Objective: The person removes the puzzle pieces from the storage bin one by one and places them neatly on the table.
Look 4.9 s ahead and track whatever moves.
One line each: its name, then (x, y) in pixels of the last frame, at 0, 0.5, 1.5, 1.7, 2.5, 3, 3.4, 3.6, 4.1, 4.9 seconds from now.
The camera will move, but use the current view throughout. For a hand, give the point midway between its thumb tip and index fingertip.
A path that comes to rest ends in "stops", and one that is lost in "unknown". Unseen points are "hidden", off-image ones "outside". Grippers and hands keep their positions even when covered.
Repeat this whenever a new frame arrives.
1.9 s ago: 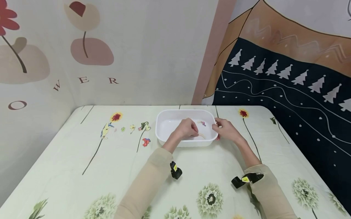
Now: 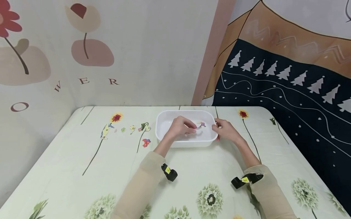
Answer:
long curved purple puzzle piece: (199, 127) (192, 122) (171, 116) (165, 117) (143, 122) (137, 133) (136, 138) (136, 140) (136, 143) (136, 143)
left hand: (191, 130) (184, 125) (162, 120) (156, 120) (137, 128) (131, 139) (130, 145) (129, 146) (127, 144) (139, 124)

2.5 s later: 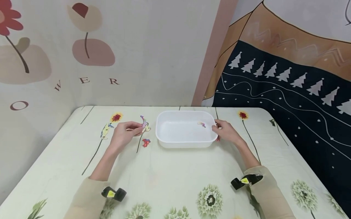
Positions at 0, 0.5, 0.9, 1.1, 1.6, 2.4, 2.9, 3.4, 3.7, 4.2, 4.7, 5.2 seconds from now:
long curved purple puzzle piece: (144, 122) (138, 133) (136, 138) (136, 140) (137, 143) stops
left hand: (137, 128) (131, 139) (130, 145) (129, 146) (127, 144) (139, 124) (156, 120) (175, 122) (183, 121) (193, 121) (198, 123) (198, 125)

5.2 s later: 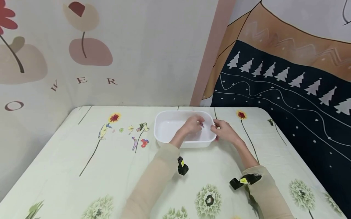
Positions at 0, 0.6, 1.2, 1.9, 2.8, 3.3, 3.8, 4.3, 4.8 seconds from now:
small pink and purple puzzle piece: (202, 126) hidden hidden (201, 127) (187, 122) (172, 121) (160, 123) (144, 129) (129, 137)
left hand: (197, 125) (196, 132) (196, 133) (196, 127) (182, 123) (168, 124) (154, 126) (138, 131) (123, 139)

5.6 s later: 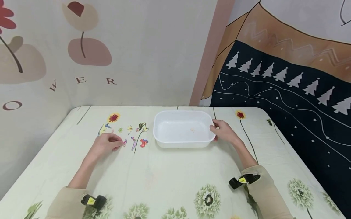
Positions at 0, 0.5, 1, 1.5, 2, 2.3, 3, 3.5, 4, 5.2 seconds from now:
left hand: (117, 144) (120, 135) (132, 125) (152, 122) (170, 122) (178, 122) (188, 125) (188, 128) (187, 131) (186, 127)

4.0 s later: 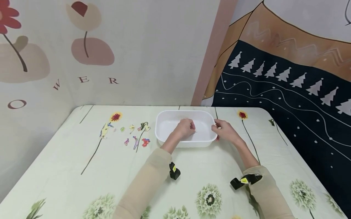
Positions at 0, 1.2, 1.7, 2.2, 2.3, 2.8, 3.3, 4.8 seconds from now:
tiny grey and beige puzzle piece: hidden (193, 127) (188, 122) (181, 118) (179, 118) (167, 119) (154, 123) (118, 142)
left hand: (189, 131) (188, 126) (182, 122) (175, 119) (173, 119) (161, 121) (148, 125) (110, 144)

